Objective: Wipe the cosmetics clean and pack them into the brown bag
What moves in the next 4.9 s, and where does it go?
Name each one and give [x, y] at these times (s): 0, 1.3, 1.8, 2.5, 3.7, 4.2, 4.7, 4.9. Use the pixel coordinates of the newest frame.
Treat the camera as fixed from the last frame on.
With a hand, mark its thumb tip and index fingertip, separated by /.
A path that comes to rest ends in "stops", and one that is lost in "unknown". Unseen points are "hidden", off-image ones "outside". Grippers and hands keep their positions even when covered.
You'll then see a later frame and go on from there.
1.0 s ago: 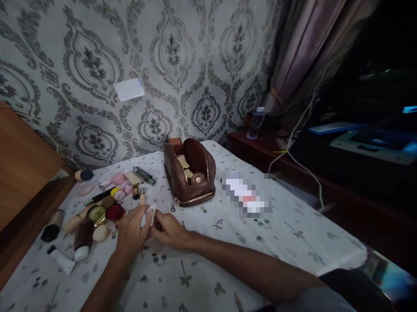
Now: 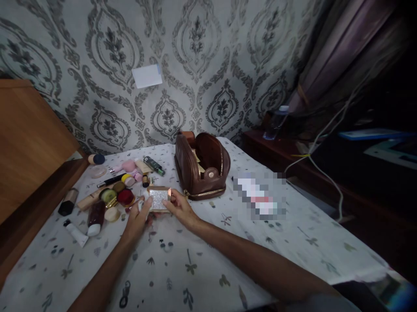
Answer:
square gold compact with glitter lid: [159, 199] [164, 201] [162, 202] [160, 214] [168, 213] [169, 215] [164, 211] [164, 213]
small white wipe: [143, 205] [151, 212] [146, 205] [143, 207] [169, 205] [171, 211] [153, 215] [154, 210]
left hand: [153, 197]/[154, 202] [163, 203]/[165, 204] [158, 203]/[160, 204] [150, 204]/[152, 207] [167, 209]/[170, 203] [170, 216]/[176, 210] [166, 215]/[164, 218] [163, 206]/[163, 209]
right hand: [160, 202]/[163, 196] [170, 198]/[168, 201] [168, 203]/[169, 201] [167, 233]/[161, 209] [164, 229]/[171, 208] [166, 230]/[168, 191] [165, 231]/[166, 195] [163, 232]/[163, 205]

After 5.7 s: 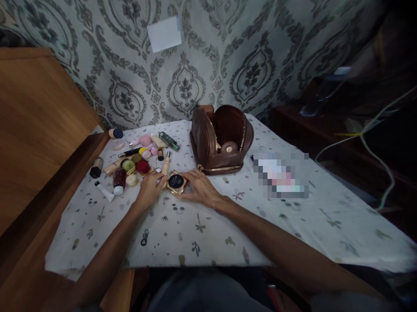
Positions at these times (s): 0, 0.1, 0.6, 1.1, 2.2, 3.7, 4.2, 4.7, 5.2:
square gold compact with glitter lid: [176, 182] [176, 182] [176, 182] [176, 182] [177, 183] [180, 180] [179, 181] [175, 183] [181, 189]
small white wipe: [160, 180] [160, 181] [164, 189] [180, 193] [169, 180] [162, 182] [165, 179] [159, 180] [178, 182]
left hand: [167, 176]/[167, 182] [166, 178]/[167, 183] [164, 190]/[168, 184] [175, 200]/[184, 193] [168, 181]/[174, 176] [163, 178]/[169, 176] [165, 179]/[169, 169] [160, 178]/[164, 172] [175, 189]/[180, 177]
right hand: [177, 198]/[178, 176] [177, 198]/[178, 175] [177, 199]/[177, 176] [180, 196]/[178, 176] [177, 201]/[177, 173] [180, 184]/[178, 178] [178, 187]/[177, 176] [177, 190]/[182, 189] [178, 194]/[180, 193]

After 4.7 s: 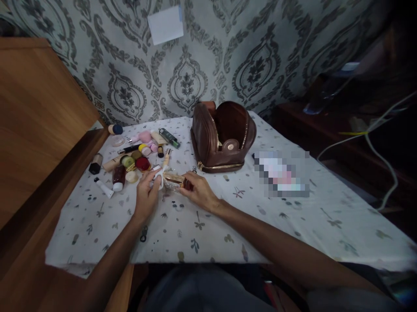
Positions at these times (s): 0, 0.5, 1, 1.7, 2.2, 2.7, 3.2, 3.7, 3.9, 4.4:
square gold compact with glitter lid: [175, 180] [181, 186] [181, 182] [180, 183] [183, 185] [185, 183] [181, 178] [182, 181] [188, 182] [189, 183]
small white wipe: [159, 177] [178, 179] [174, 177] [165, 181] [174, 180] [180, 178] [164, 183] [170, 177] [183, 177] [186, 177]
left hand: [160, 175]/[164, 169] [175, 186]/[180, 174] [171, 183]/[177, 172] [165, 181]/[168, 172] [172, 186]/[177, 174] [176, 187]/[181, 175] [165, 179]/[170, 173] [170, 182]/[173, 171] [182, 187]/[188, 174] [182, 186]/[190, 174]
right hand: [177, 187]/[181, 187] [178, 191]/[179, 190] [178, 187]/[179, 186] [176, 192]/[180, 183] [180, 190]/[184, 188] [184, 191]/[186, 186] [181, 182]/[184, 180] [180, 187]/[185, 186] [182, 187]/[185, 186] [186, 190]/[186, 185]

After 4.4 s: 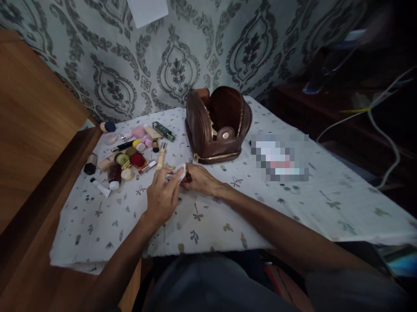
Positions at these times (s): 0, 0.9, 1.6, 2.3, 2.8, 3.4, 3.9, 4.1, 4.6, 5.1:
square gold compact with glitter lid: [186, 176] [179, 172] [183, 177] [174, 181] [175, 180] [178, 178] [181, 180] [181, 181] [175, 179] [173, 180]
small white wipe: [180, 171] [162, 175] [190, 178] [157, 176] [160, 173] [172, 173] [178, 177] [179, 180] [176, 188] [162, 190]
left hand: [178, 181]/[184, 168] [162, 172]/[166, 163] [186, 188]/[196, 177] [162, 176]/[166, 168] [162, 171]/[167, 167] [174, 170]/[180, 169] [178, 173]/[186, 174] [178, 177]/[187, 180] [173, 193]/[183, 189] [158, 195]/[167, 185]
right hand: [183, 183]/[182, 179] [177, 175]/[176, 170] [187, 194]/[171, 161] [179, 183]/[177, 169] [182, 194]/[175, 154] [180, 194]/[176, 151] [181, 194]/[177, 150] [180, 193]/[176, 151] [180, 194]/[174, 154] [181, 194]/[173, 157]

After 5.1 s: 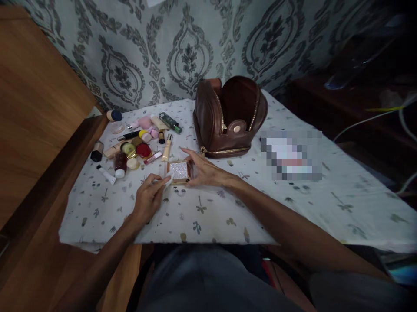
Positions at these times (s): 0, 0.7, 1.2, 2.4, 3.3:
small white wipe: [167, 180] [165, 164] [167, 161] [172, 171] [175, 175]
left hand: [162, 185]/[172, 176] [170, 162]/[169, 166] [171, 162]/[172, 163] [177, 171]/[180, 174] [181, 175]/[183, 177]

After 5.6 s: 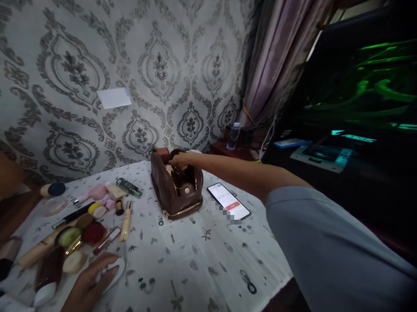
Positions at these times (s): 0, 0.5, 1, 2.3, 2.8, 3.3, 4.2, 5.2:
round clear pink powder compact: [55, 206] [55, 206] [55, 206] hidden hidden [119, 240] [144, 246] [151, 248]

